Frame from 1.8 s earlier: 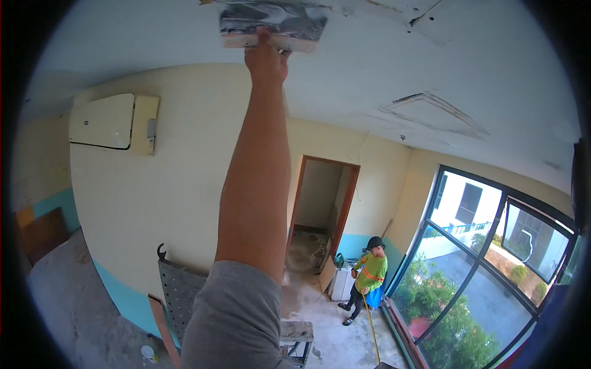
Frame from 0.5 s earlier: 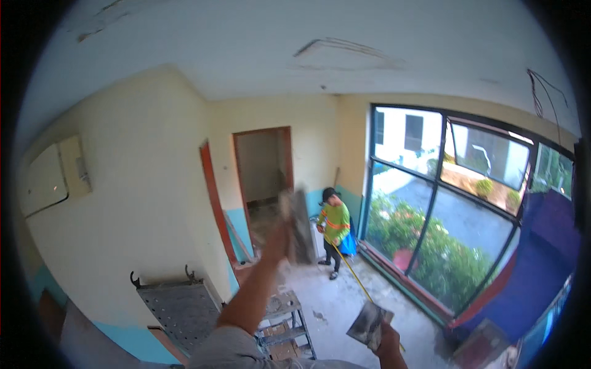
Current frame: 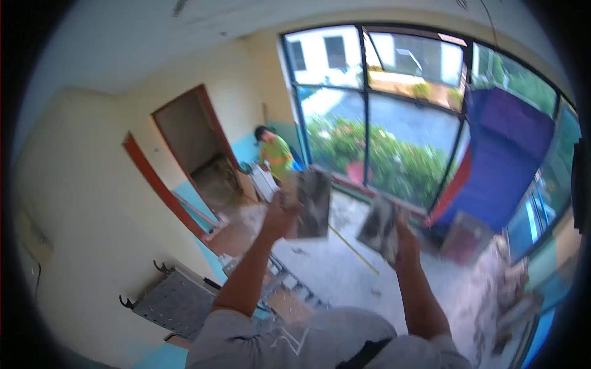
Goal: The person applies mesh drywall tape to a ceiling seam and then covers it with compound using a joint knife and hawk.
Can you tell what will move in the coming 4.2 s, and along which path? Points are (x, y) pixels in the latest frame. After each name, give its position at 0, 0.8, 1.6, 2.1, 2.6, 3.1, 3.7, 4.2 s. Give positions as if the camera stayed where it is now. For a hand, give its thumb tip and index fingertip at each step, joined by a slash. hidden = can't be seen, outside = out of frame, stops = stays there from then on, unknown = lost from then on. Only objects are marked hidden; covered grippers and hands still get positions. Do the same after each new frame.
wide steel scraper with wooden grip: (307, 203) (331, 231) (305, 246) (308, 186) outside outside outside hidden
steel scraper used as a hawk: (383, 229) (389, 197) (350, 240) (335, 222) (390, 230) (419, 253) (415, 265) (407, 262)
left hand: (305, 207)/(294, 196) (321, 249)/(333, 238) (301, 231)/(298, 224) (295, 204)/(298, 194) outside outside outside unknown
right hand: (401, 223)/(389, 220) (404, 201)/(404, 191) (365, 227)/(355, 223) (345, 220)/(351, 203) (400, 230)/(404, 220) (427, 253)/(439, 245) (439, 263)/(439, 256) (416, 261)/(418, 254)

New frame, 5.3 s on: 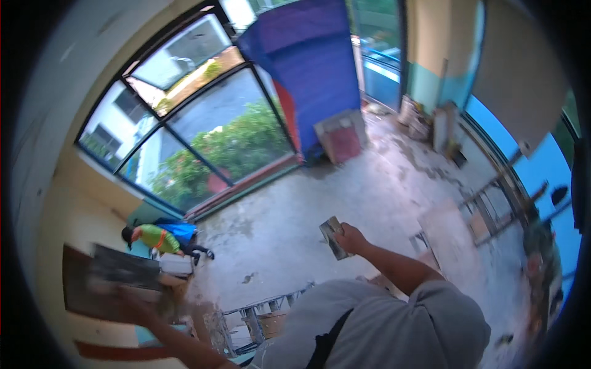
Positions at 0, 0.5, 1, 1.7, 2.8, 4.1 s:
wide steel scraper with wooden grip: (125, 276) (272, 306) (278, 285) (285, 270) (391, 218) (438, 236)
steel scraper used as a hawk: (335, 238) (434, 288) (431, 287) (420, 331) (414, 352) (378, 350)
left hand: (124, 281)/(114, 286) (268, 292)/(259, 294) (280, 274)/(272, 273) (290, 261)/(281, 257) (398, 217)/(392, 208) (439, 232)/(436, 229)
right hand: (336, 233)/(341, 229) (435, 275)/(436, 278) (433, 281)/(438, 282) (424, 329)/(424, 332) (421, 349)/(419, 354) (385, 350)/(381, 356)

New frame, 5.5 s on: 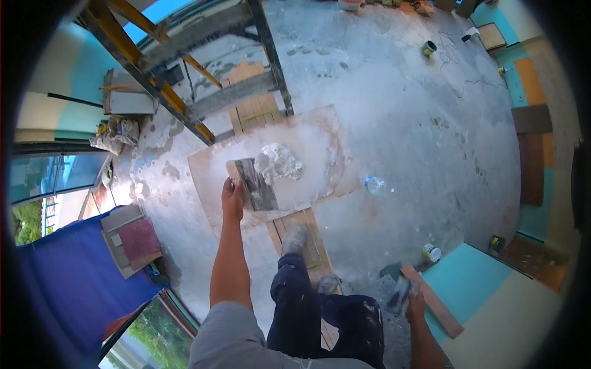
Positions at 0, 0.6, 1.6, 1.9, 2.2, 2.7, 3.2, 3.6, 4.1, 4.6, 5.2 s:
wide steel scraper with wooden grip: (254, 184) hidden hidden hidden hidden (469, 308) (418, 243) (423, 244) (433, 293) (413, 341) outside
steel scraper used as a hawk: (403, 295) (538, 307) hidden hidden hidden outside outside outside outside outside outside

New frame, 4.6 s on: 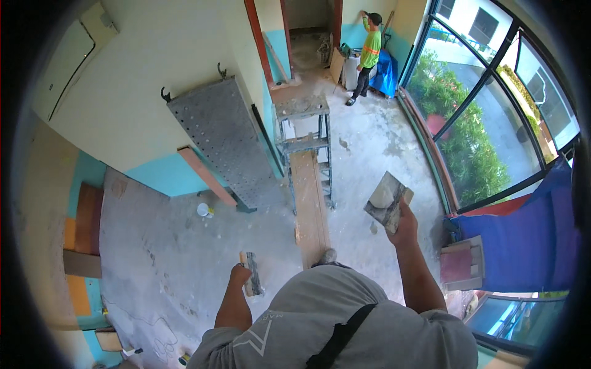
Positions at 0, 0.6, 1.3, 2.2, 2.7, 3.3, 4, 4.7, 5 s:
wide steel scraper with wooden grip: (251, 273) (287, 193) (372, 119) outside hidden hidden hidden outside (442, 114)
steel scraper used as a hawk: (389, 202) (401, 183) (426, 142) (432, 160) (442, 196) (431, 188) (432, 181) (462, 196) (470, 172)
left hand: (250, 272)/(245, 269) (287, 193)/(282, 187) (361, 122)/(363, 116) outside unknown
right hand: (404, 199)/(391, 194) (417, 183)/(405, 175) (443, 149)/(437, 141) (444, 171)/(442, 162) (447, 208)/(447, 201) (441, 198)/(436, 190) (442, 192)/(438, 184) (472, 211)/(469, 200) (481, 183)/(481, 176)

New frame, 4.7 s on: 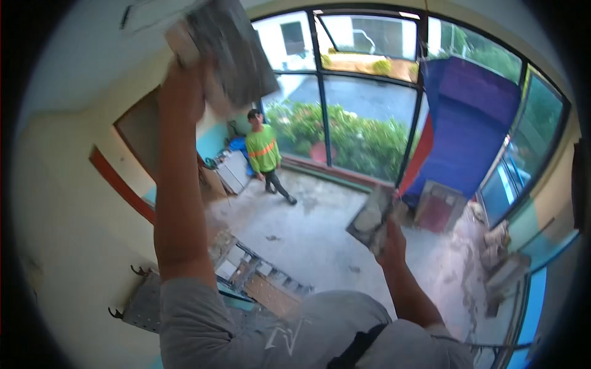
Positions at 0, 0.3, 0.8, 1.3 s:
wide steel scraper with wooden grip: (224, 57) (301, 199) (281, 159) hidden
steel scraper used as a hawk: (375, 220) (362, 205) (342, 215) (373, 223)
left hand: (209, 49)/(212, 50) (297, 197)/(278, 177) (267, 171)/(247, 154) unknown
right hand: (392, 220)/(383, 214) (377, 204)/(373, 195) (356, 210)/(350, 201) (384, 229)/(381, 219)

